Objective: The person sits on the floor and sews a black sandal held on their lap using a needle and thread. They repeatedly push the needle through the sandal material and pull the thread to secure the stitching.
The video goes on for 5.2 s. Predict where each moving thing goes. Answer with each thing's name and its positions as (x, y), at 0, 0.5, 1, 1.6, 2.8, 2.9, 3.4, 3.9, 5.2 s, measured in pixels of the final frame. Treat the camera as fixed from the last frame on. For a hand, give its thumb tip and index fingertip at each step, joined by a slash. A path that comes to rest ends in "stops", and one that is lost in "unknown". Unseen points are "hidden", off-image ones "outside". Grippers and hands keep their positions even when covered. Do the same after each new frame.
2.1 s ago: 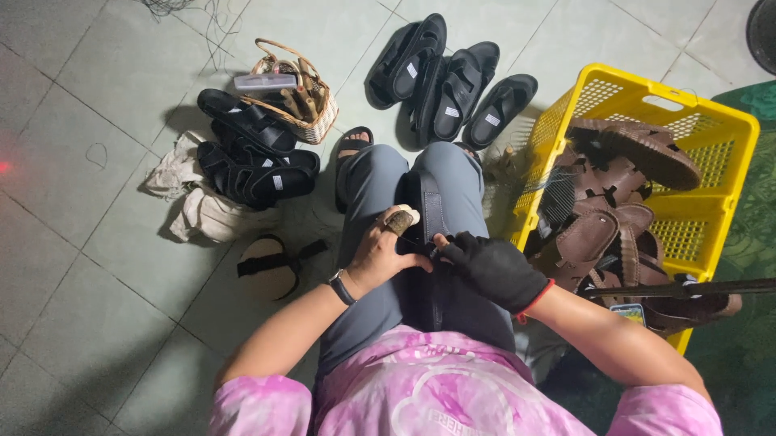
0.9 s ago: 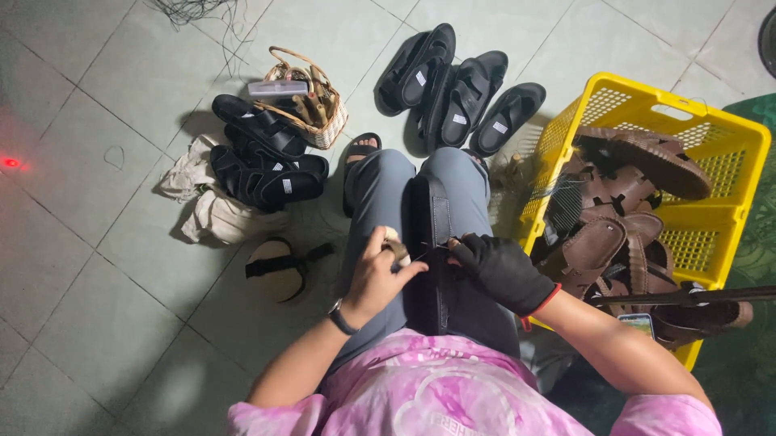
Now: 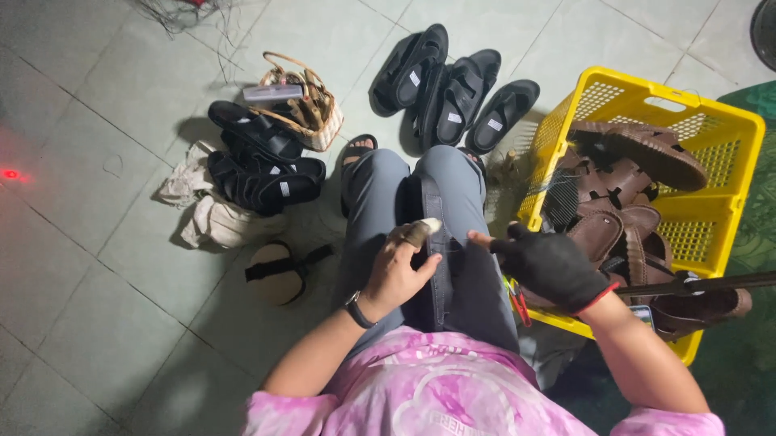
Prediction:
sewing awl needle: (469, 241) (447, 247) (467, 205) (467, 248) (437, 237) (437, 237) (439, 240) (438, 244) (478, 240)
left hand: (445, 258)/(434, 230) (441, 263)/(428, 265) (434, 258)/(407, 248) (425, 243)/(413, 249) (440, 264)/(413, 211) (438, 264)/(413, 213) (430, 267)/(413, 217) (441, 270)/(409, 219) (448, 252)/(442, 233)
right hand: (510, 269)/(493, 253) (466, 269)/(465, 256) (475, 234)/(470, 201) (449, 260)/(443, 252) (454, 257)/(445, 243) (454, 257)/(447, 245) (470, 265)/(449, 240) (450, 271)/(447, 242) (515, 271)/(482, 233)

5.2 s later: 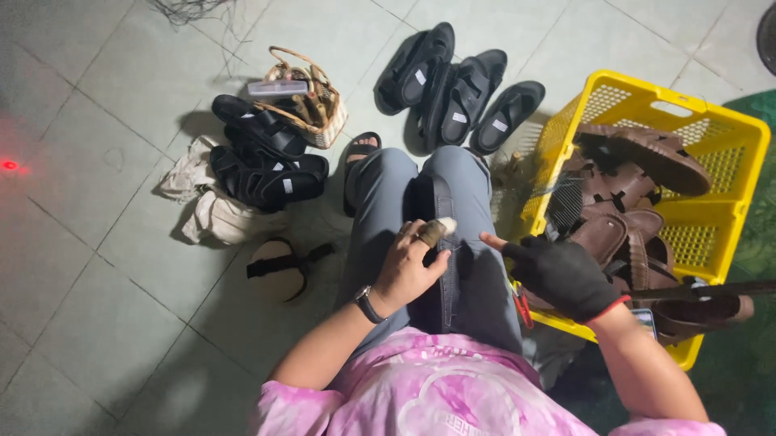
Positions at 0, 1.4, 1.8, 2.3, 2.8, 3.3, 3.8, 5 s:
sewing awl needle: (481, 241) (451, 247) (453, 238) (453, 236) (442, 233) (443, 236) (438, 237) (479, 240)
left hand: (452, 253)/(446, 234) (373, 188)/(391, 208) (429, 255)/(408, 232) (395, 222)/(373, 192) (442, 264)/(417, 205) (438, 268)/(417, 212) (439, 265)/(419, 210) (447, 249)/(439, 228)
right hand: (519, 272)/(486, 234) (467, 256)/(459, 247) (454, 252)/(448, 241) (474, 259)/(460, 224) (460, 252)/(448, 235) (465, 256)/(453, 239) (448, 263)/(453, 233) (513, 274)/(494, 258)

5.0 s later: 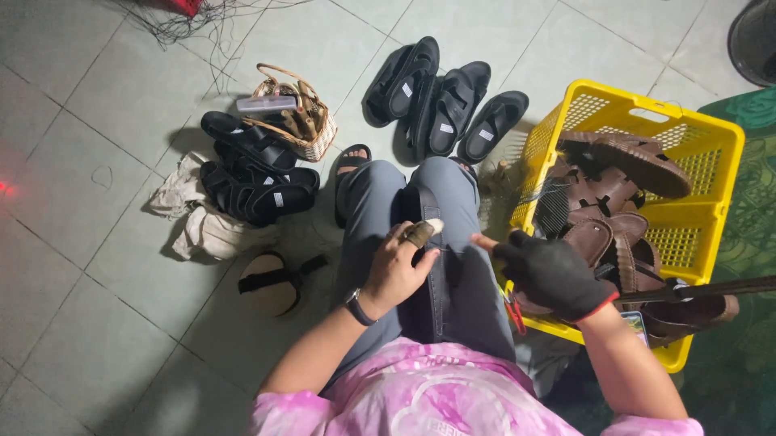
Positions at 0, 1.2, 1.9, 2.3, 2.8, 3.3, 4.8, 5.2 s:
sewing awl needle: (473, 242) (463, 248) (453, 235) (438, 238) stops
left hand: (442, 252)/(434, 232) (377, 200)/(405, 202) (423, 251)/(389, 237) (409, 238)/(388, 204) (435, 266)/(412, 217) (435, 266)/(409, 218) (415, 253)/(408, 251) (418, 249)/(411, 227)
right hand: (507, 275)/(488, 260) (460, 261)/(455, 253) (442, 250)/(434, 242) (460, 262)/(443, 230) (455, 255)/(448, 243) (461, 260)/(448, 242) (446, 257)/(444, 237) (445, 261)/(436, 231)

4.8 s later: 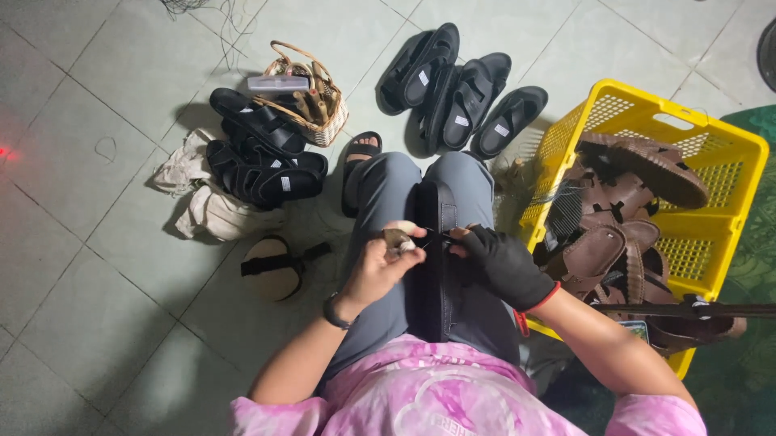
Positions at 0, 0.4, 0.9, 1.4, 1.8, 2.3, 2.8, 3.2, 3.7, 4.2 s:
sewing awl needle: (445, 237) (446, 236) (467, 245) (523, 209) (478, 203) (476, 236) (460, 227) (451, 232) (444, 227) (436, 228)
left hand: (426, 250)/(419, 247) (426, 246)/(420, 223) (447, 244)/(438, 234) (448, 253)/(432, 256) (440, 249)/(409, 238) (393, 201)/(419, 214) (431, 249)/(402, 219) (375, 202)/(376, 187) (437, 254)/(421, 200) (426, 255)/(414, 203)
right hand: (456, 255)/(454, 235) (456, 260)/(448, 229) (503, 275)/(488, 253) (549, 211)/(542, 213) (486, 234)/(477, 200) (461, 249)/(454, 243) (449, 242)/(442, 232) (472, 254)/(460, 222) (461, 249)/(455, 233) (459, 252)/(453, 238)

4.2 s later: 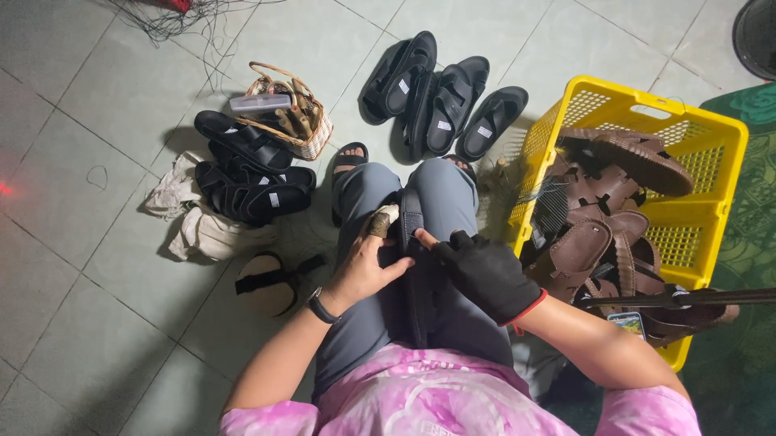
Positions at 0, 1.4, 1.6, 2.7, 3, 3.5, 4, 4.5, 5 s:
black sandal: (413, 266) (423, 274) (422, 272) (418, 266) (424, 265) (427, 275) stops
sewing awl needle: (418, 235) (427, 242) (428, 241) (523, 199) (497, 196) (448, 227) (457, 247) (453, 241) (434, 242)
left hand: (412, 262)/(396, 212) (406, 239)/(406, 232) (414, 248)/(405, 238) (431, 257)/(416, 261) (425, 256)/(420, 266) (424, 272)/(419, 268) (412, 263)/(391, 265) (383, 155)/(409, 176) (397, 223)/(381, 194)
right hand: (443, 258)/(436, 244) (438, 258)/(432, 236) (441, 258)/(431, 236) (543, 201)/(544, 193) (500, 228)/(508, 220) (454, 249)/(450, 226) (448, 268)/(442, 258) (435, 260)/(436, 255) (457, 267)/(440, 231)

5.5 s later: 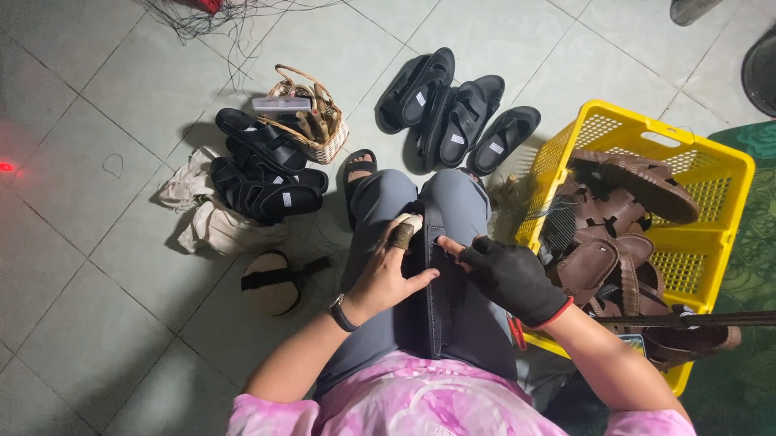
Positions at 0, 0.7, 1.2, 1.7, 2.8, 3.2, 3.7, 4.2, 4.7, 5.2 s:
black sandal: (430, 276) (432, 280) (437, 275) (435, 257) stops
sewing awl needle: (440, 242) (444, 254) (460, 247) (451, 246) (448, 241) (448, 270) (617, 176) (459, 272) (463, 261) (455, 250)
left hand: (441, 275)/(421, 219) (438, 275)/(427, 232) (455, 271)/(431, 212) (437, 266)/(423, 217) (427, 250)/(420, 233) (439, 257)/(429, 264) (445, 287)/(437, 262) (418, 237)/(421, 242) (429, 260)/(420, 237) (348, 217)/(340, 199)
right hand: (461, 267)/(455, 253) (467, 285)/(445, 253) (470, 260)/(460, 235) (458, 259)/(449, 236) (462, 270)/(460, 255) (470, 290)/(474, 285) (596, 206)/(617, 199) (461, 294)/(458, 275) (453, 273)/(450, 265) (471, 267)/(458, 239)

